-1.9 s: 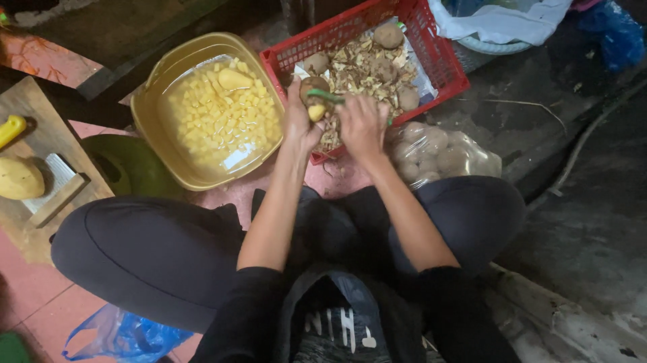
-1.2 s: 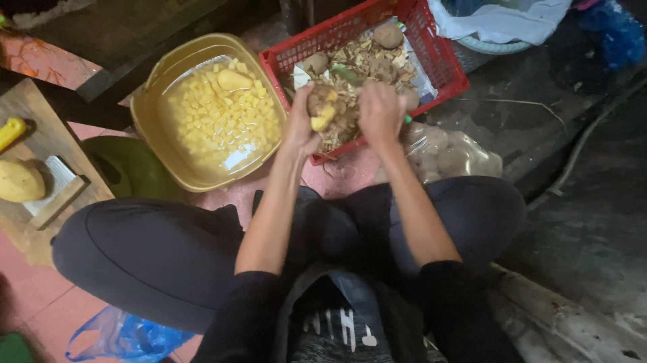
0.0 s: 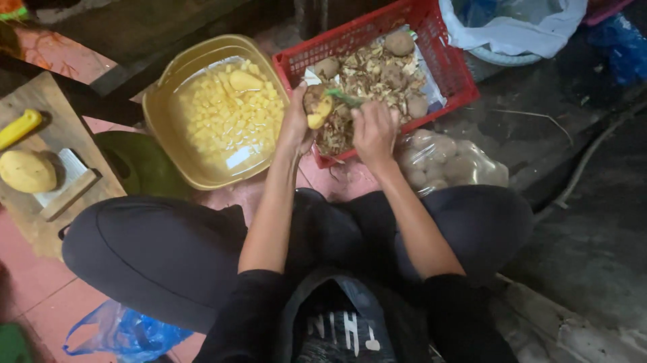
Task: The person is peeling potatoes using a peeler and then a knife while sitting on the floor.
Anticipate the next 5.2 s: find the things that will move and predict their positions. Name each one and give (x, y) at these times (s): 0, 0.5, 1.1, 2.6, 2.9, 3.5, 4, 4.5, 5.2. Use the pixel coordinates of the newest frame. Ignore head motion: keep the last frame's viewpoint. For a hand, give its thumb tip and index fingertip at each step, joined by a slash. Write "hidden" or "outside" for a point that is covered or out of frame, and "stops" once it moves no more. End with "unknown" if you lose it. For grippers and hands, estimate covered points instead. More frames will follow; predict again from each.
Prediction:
partly peeled potato: (318, 106) (323, 109) (320, 102) (345, 179) (353, 187) (379, 124) (329, 102) (323, 107) (325, 106)
green vegetable peeler: (359, 104) (382, 85) (354, 108) (489, 105) (479, 103) (458, 89) (378, 112) (345, 128) (364, 111)
left hand: (302, 82)/(323, 90) (311, 84)/(325, 86) (298, 82)/(325, 83) (350, 180)/(350, 174) (352, 192)/(353, 176) (360, 119)/(379, 111) (305, 90)/(337, 86) (302, 98)/(323, 98) (302, 94)/(321, 91)
right hand: (355, 109)/(360, 105) (381, 92)/(384, 91) (355, 113)/(356, 102) (521, 83)/(520, 66) (506, 83)/(496, 79) (463, 87)/(460, 86) (383, 116)/(386, 109) (342, 132)/(347, 119) (361, 116)/(365, 107)

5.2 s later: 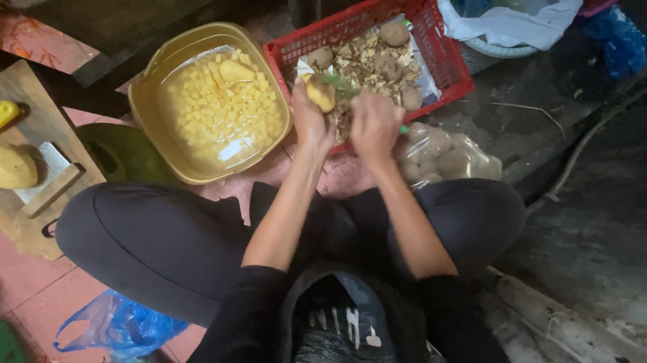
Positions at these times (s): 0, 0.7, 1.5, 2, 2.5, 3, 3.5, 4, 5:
partly peeled potato: (319, 93) (316, 85) (313, 88) (325, 93) (324, 102) (325, 104) (331, 104) (326, 94) (325, 94)
green vegetable peeler: (360, 98) (381, 87) (354, 102) (367, 93) (388, 82) (385, 88) (392, 83) (356, 103) (364, 96)
left hand: (296, 80)/(315, 78) (291, 74)/(309, 68) (289, 77)/(314, 75) (312, 77)/(335, 82) (311, 87)/(333, 91) (312, 84)/(334, 90) (318, 82)/(336, 86) (309, 76)/(329, 80) (311, 73)/(333, 78)
right hand: (357, 103)/(361, 94) (372, 92)/(379, 83) (352, 106)/(358, 94) (371, 96)/(376, 89) (381, 92)/(386, 84) (376, 97)/(379, 89) (383, 91)/(386, 85) (354, 106)/(360, 98) (366, 104)/(370, 93)

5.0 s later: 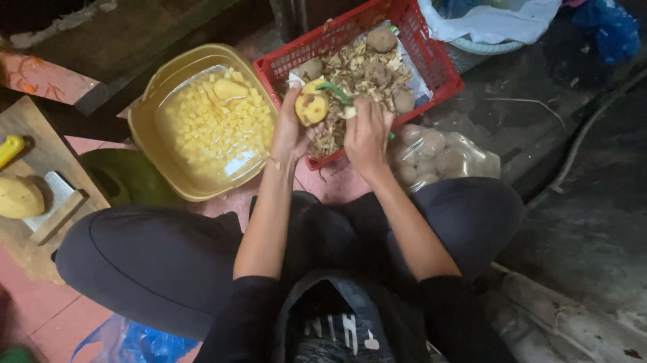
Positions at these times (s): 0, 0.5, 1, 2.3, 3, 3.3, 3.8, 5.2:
partly peeled potato: (312, 103) (306, 117) (305, 114) (306, 105) (325, 100) (311, 81) (298, 165) (289, 112)
green vegetable peeler: (351, 103) (351, 106) (338, 110) (334, 119) (380, 82) (334, 114) (358, 113) (381, 119)
yellow-handled knife: (8, 151) (8, 151) (8, 151) (8, 151) (8, 151) (8, 151) hidden outside
left hand: (297, 83)/(320, 87) (291, 99)/(307, 101) (288, 94)/(309, 96) (284, 91)/(306, 91) (318, 84)/(323, 81) (321, 71)/(301, 76) (283, 145)/(295, 154) (273, 107)/(289, 110)
right hand: (353, 110)/(356, 99) (353, 111)/(351, 100) (348, 113)/(349, 102) (328, 120)/(333, 112) (374, 92)/(382, 84) (316, 125)/(333, 108) (352, 129)/(361, 116) outside

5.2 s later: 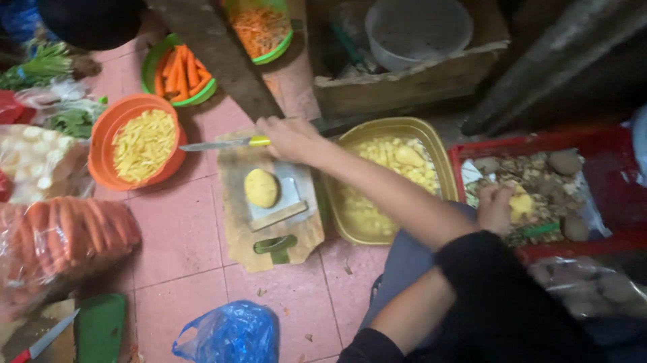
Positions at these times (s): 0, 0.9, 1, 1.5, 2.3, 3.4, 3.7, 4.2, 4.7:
partly peeled potato: (520, 206) (585, 181) (582, 189) (556, 209) (572, 207) (571, 205) (575, 206) (581, 201) (575, 201)
yellow-handled knife: (241, 143) outside outside (619, 216) (614, 208) (630, 213) (632, 214) (627, 211) outside
left hand: (506, 196)/(516, 203) (572, 163)/(583, 164) (568, 167)/(584, 173) (541, 185)/(561, 199) (552, 192)/(560, 190) (556, 186)/(566, 187) (558, 190)/(567, 187) (563, 194)/(566, 186) (558, 184)/(571, 184)
right hand: (269, 148)/(267, 130) (644, 229)/outside outside/(646, 207) (597, 246)/(608, 211) (587, 231)/(599, 207) (603, 238)/(609, 207) (597, 234)/(609, 207) (591, 229)/(605, 205) outside/(612, 220)

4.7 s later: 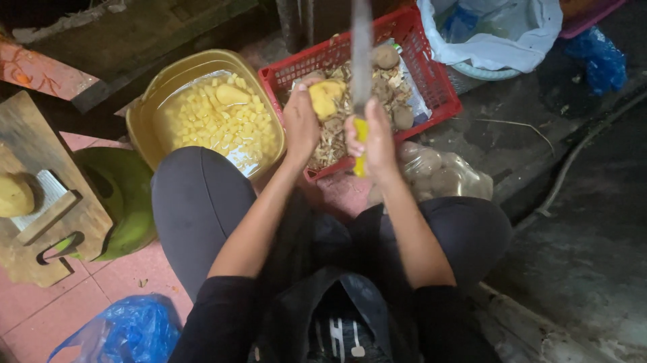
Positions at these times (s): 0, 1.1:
partly peeled potato: (326, 98) (342, 116)
yellow-handled knife: (361, 86) (380, 71)
left hand: (301, 86)/(320, 81) (320, 89)/(351, 101)
right hand: (374, 99)/(353, 106) (356, 110)/(357, 86)

